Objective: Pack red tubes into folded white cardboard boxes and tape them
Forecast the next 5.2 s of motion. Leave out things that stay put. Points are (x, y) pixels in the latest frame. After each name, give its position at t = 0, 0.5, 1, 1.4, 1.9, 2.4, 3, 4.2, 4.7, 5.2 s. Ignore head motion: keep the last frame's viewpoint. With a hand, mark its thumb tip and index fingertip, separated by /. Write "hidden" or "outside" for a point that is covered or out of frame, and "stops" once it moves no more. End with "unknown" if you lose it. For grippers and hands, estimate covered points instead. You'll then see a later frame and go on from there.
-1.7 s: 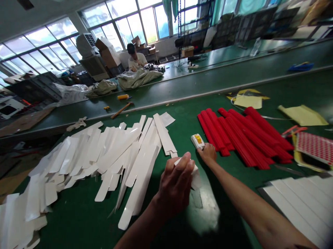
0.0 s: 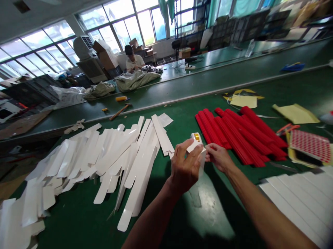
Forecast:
long white cardboard box: (198, 158) (207, 160) (205, 163) (203, 166) (242, 198) (255, 202) (260, 202) stops
long white cardboard box: (162, 136) (162, 136) (162, 136) (162, 136) (162, 136) (162, 134) (190, 140) (195, 158) (199, 164) (201, 171)
bundle of red tubes: (209, 129) (209, 129) (209, 129) (209, 129) (209, 129) (209, 129) (212, 129) hidden hidden (223, 161)
left hand: (199, 156)/(203, 146) (210, 162)/(202, 143) (209, 169)/(220, 155) (202, 178)/(211, 154) (170, 156)/(174, 140) (171, 150)/(178, 148) (208, 138)/(192, 133) (212, 155)/(187, 146) (220, 162)/(190, 150) (241, 174)/(198, 150)
right hand: (203, 146)/(208, 150) (213, 157)/(218, 169) (213, 168)/(221, 173) (206, 163)/(216, 165) (225, 182)/(226, 176) (251, 193)/(250, 188) (221, 146)/(209, 140) unknown

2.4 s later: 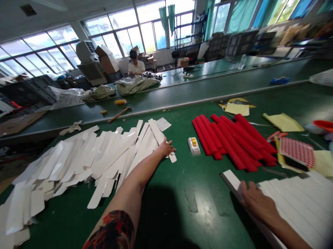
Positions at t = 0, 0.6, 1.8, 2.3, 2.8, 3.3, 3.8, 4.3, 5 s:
long white cardboard box: (160, 138) (188, 141) (191, 160) (196, 166) (197, 172) (194, 169) (194, 167) (193, 165) (195, 181)
bundle of red tubes: (206, 135) (208, 132) hidden hidden (221, 178) (199, 180) hidden hidden hidden
left hand: (169, 153)/(175, 152) (204, 140)/(190, 136) (207, 157)/(185, 148) (215, 163)/(187, 152) (232, 174)/(194, 152) (226, 171)/(188, 148) unknown
right hand: (244, 196)/(244, 191) (216, 150)/(205, 144) unknown

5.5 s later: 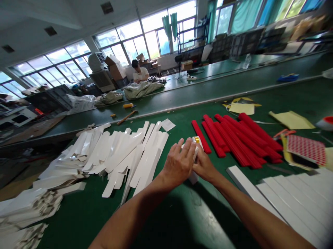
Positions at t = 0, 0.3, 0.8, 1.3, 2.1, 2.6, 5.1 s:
long white cardboard box: (193, 166) (191, 166) (190, 171) (191, 170) (192, 169) (193, 164) (244, 200)
left hand: (192, 157)/(195, 144) (190, 154)/(193, 142) (183, 154)/(189, 143) (180, 158)/(185, 146) (184, 154)/(187, 143) (185, 147)/(186, 136) (145, 196)/(146, 183)
right hand: (186, 160)/(187, 146) (184, 159)/(184, 146) (201, 141)/(199, 146) unknown

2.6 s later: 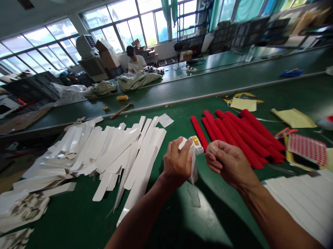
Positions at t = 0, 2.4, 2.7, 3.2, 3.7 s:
long white cardboard box: (191, 162) (242, 199) stops
long white cardboard box: hidden (161, 184) (188, 193) (184, 167) (188, 164)
left hand: (189, 152)/(190, 139) (140, 202)/(141, 188) (162, 186)/(171, 181) (187, 157)/(170, 142) (198, 155)/(183, 140)
right hand: (210, 146)/(214, 155) (205, 195)/(206, 166) (188, 210)/(186, 198) (186, 181)/(188, 170) (184, 174)/(188, 168)

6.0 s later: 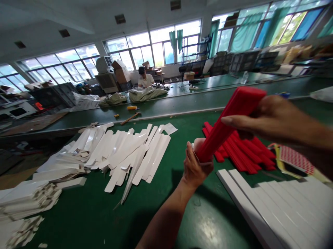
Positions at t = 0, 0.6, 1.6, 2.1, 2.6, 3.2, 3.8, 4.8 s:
long white cardboard box: (200, 156) (193, 154) (189, 160) (191, 163) (188, 164) (185, 161) (184, 160) (189, 153)
bundle of red tubes: (231, 122) (194, 149) hidden hidden hidden hidden hidden hidden
left hand: (212, 160)/(188, 144) (203, 159)/(187, 143) (192, 153)/(190, 142) (193, 155)/(195, 147) (186, 155)/(191, 144) (183, 155)/(188, 145) (182, 154)/(186, 144) (190, 153)/(181, 135)
right hand: (216, 126)/(225, 131) (200, 146)/(192, 145) (185, 163)/(189, 144) (186, 161)/(187, 146) (192, 156)/(188, 144) (198, 147)/(198, 149) (197, 153)/(200, 156) (189, 148)/(194, 156)

